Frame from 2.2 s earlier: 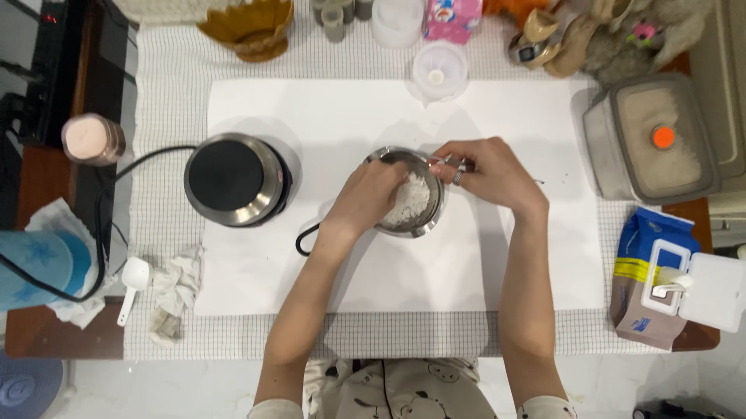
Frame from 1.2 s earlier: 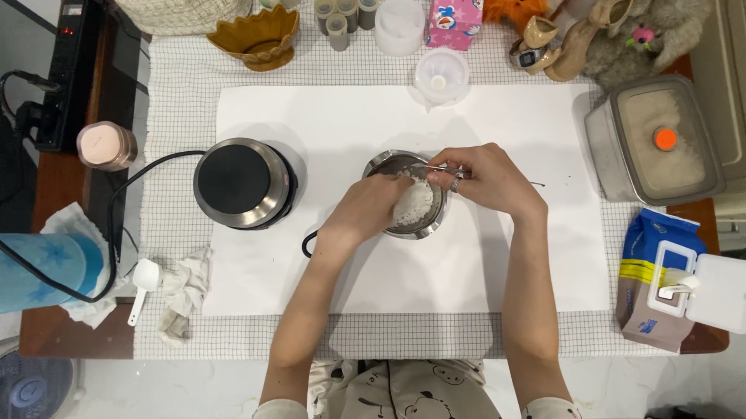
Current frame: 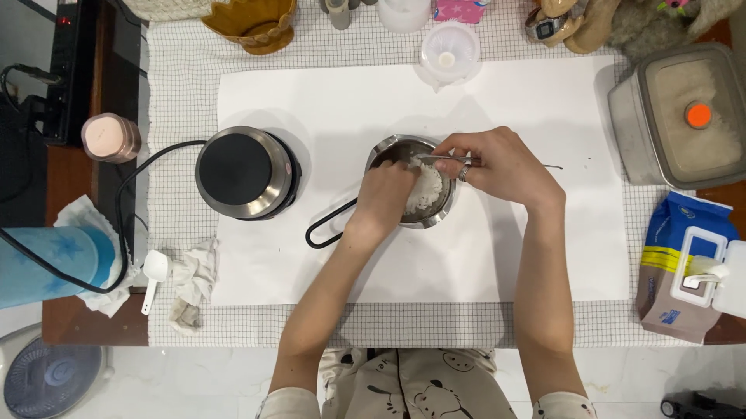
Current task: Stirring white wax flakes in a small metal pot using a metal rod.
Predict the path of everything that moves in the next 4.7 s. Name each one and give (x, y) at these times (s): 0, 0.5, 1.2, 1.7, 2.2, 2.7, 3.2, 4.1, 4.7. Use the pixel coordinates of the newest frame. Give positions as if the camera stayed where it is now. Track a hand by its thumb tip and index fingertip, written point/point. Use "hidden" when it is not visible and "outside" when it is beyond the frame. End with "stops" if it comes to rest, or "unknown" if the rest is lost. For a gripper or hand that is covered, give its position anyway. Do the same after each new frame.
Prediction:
thin metal stirring rod: (487, 161) (493, 158) (491, 158) (490, 159) (492, 155) (463, 164) (460, 167) (455, 175) (444, 171)
left hand: (397, 194)/(406, 183) (399, 178)/(406, 182) (423, 177)/(431, 166) (416, 169)/(419, 160) (433, 180)/(430, 190) (426, 167)/(420, 180) (428, 179)/(417, 194) (412, 187)/(414, 196) (408, 180)/(414, 185)
right hand: (441, 168)/(437, 161) (447, 163)/(444, 157) (448, 164)/(443, 155) (444, 163)/(439, 156) (443, 159)/(436, 152) (423, 194)/(429, 168) (429, 185)/(431, 183) (420, 191)/(441, 198) (421, 181)/(442, 192)

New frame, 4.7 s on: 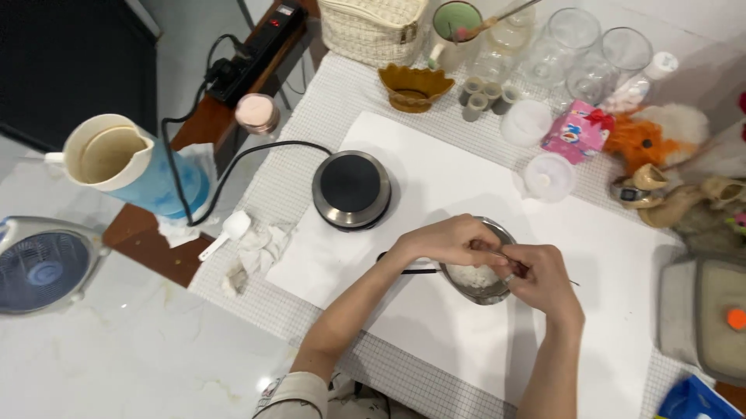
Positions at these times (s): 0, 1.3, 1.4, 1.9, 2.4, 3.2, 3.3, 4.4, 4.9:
thin metal stirring rod: (525, 267) (538, 272) (538, 274) (549, 276) (544, 266) (538, 261) stops
left hand: (495, 260)/(495, 266) (490, 245)/(493, 237) (491, 248)/(491, 240) (494, 258)/(483, 261) (499, 251)/(485, 259) (486, 249)/(484, 253) (485, 248)/(481, 253) (483, 260)/(486, 263) (508, 255)/(517, 246)
right hand: (499, 265)/(516, 282) (504, 248)/(510, 268) (507, 252)/(512, 269) (506, 269)/(504, 270) (491, 268)/(503, 249) (496, 256)/(504, 255) (494, 255)/(500, 256) (523, 272)/(503, 259) (509, 250)/(504, 260)

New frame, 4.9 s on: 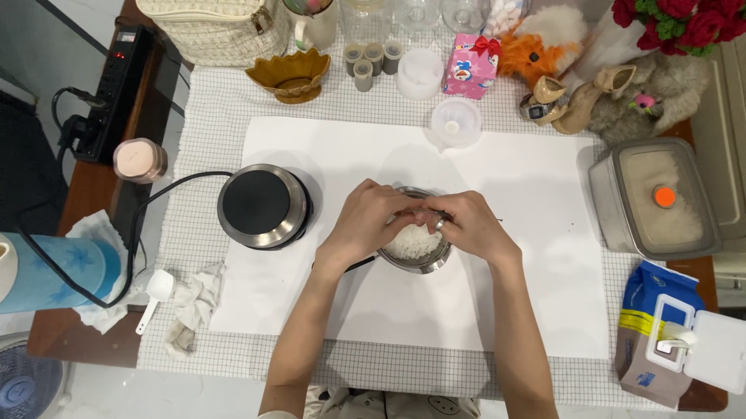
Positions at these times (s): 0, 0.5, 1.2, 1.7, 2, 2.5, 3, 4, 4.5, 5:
thin metal stirring rod: (449, 215) (455, 217) (460, 218) (473, 224) (479, 226) (480, 229) (481, 226) (473, 227) (479, 220) (485, 218)
left hand: (420, 221)/(426, 210) (406, 214)/(405, 216) (410, 216)/(406, 229) (420, 213)/(409, 243) (422, 212)/(412, 239) (429, 220)/(424, 249) (427, 222)/(421, 244) (413, 224)/(420, 228) (435, 213)/(428, 231) (424, 202)/(420, 227)
right hand: (425, 214)/(423, 226) (418, 222)/(416, 214) (422, 221)/(419, 216) (434, 227)/(435, 235) (444, 220)/(431, 228) (430, 232)/(434, 232) (437, 229)/(433, 226) (430, 229)/(434, 229) (434, 225)/(440, 224) (438, 217)/(432, 214)

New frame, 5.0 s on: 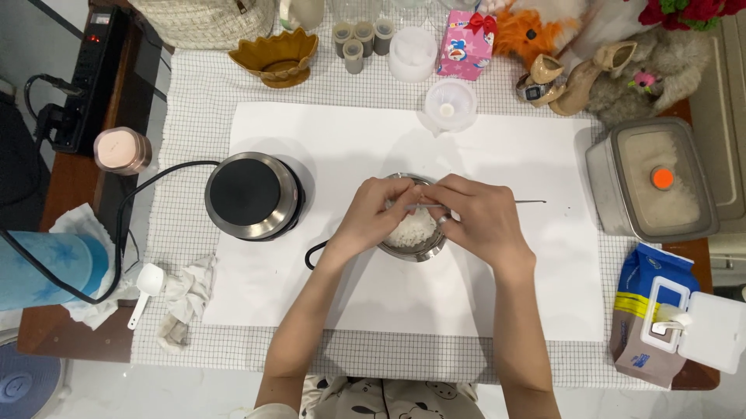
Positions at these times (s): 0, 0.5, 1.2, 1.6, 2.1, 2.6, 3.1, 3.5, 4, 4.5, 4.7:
thin metal stirring rod: (480, 203) (474, 206) (519, 215) (508, 225) (509, 229) (515, 241) (508, 240) (502, 239) (504, 234) (507, 235) (519, 235)
left hand: (418, 187)/(414, 214) (413, 199)/(419, 215) (421, 203)/(428, 197) (415, 207)/(420, 203) (414, 212)/(424, 215) (419, 210)/(424, 206) (424, 211)/(427, 209) (423, 212)/(428, 208) (424, 227)/(415, 229) (395, 227)/(419, 204) (406, 233)/(417, 219)
right hand: (433, 202)/(427, 200) (430, 205)/(423, 201) (469, 201)/(461, 199) (453, 202)/(450, 210) (448, 208)/(447, 217) (450, 208)/(451, 218) (460, 209)/(451, 223) (455, 214)/(448, 226) (453, 218)/(428, 216) (478, 236)/(420, 193) (471, 219)/(456, 189)

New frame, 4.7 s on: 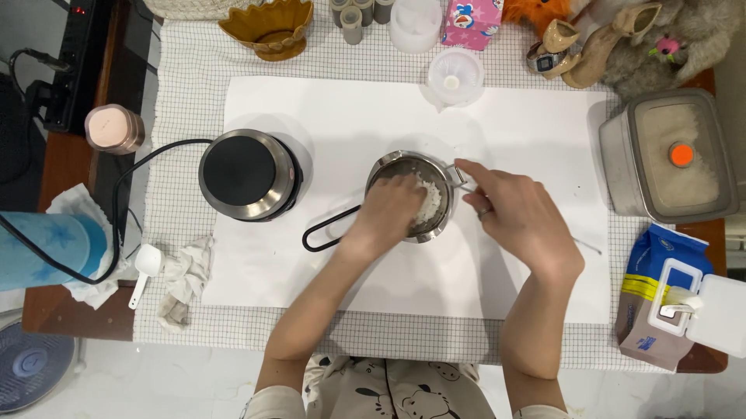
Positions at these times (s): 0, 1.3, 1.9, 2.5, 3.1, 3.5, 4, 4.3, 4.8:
small steel pot with black handle: (410, 197) (410, 197) (410, 197) (406, 201) (342, 211) (196, 180) (209, 165) stops
thin metal stirring rod: (525, 214) (508, 227) stops
left hand: (407, 213)/(418, 198) (416, 205)/(404, 193) (382, 192)/(380, 191) (388, 251)/(369, 176) (302, 262)/(280, 223) (174, 249)/(120, 246) (179, 250)/(135, 237) (245, 284)/(250, 310) (235, 282)/(221, 275)
right hand: (474, 197)/(459, 165) (498, 188)/(496, 172) (406, 209)/(399, 187) (412, 197)/(412, 191) (378, 197)/(355, 200) (285, 237)/(291, 150) (355, 173)/(343, 174) (348, 207)/(346, 205) (206, 193)/(190, 182)

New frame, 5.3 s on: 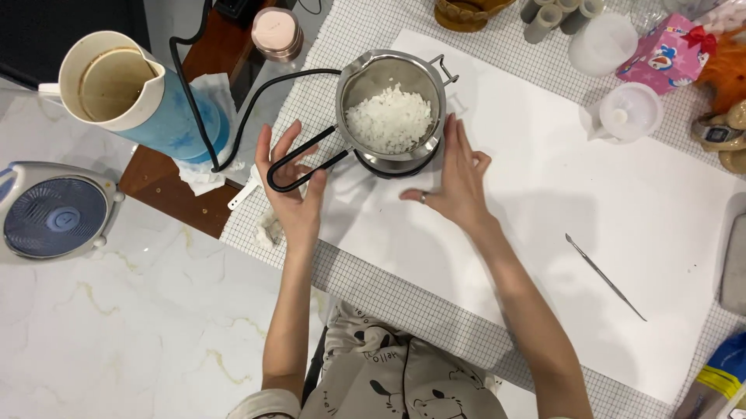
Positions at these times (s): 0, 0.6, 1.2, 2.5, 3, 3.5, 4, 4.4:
thin metal stirring rod: (605, 277) (605, 277) (605, 277) (436, 107) (483, 92) (488, 97) (506, 102) (502, 101)
left hand: (327, 169)/(264, 128) (301, 213)/(273, 174) (361, 229)/(364, 227) (350, 160)/(323, 111) (342, 111)/(311, 77) (396, 210)/(431, 177) (378, 200)/(425, 173) (370, 202)/(403, 178)
right hand: (396, 199)/(452, 120) (410, 190)/(460, 107) (579, 263)/(607, 251) (418, 96)/(422, 98) (482, 69)/(475, 79) (501, 86)/(489, 102) (528, 94)/(513, 104) (518, 93)/(508, 102)

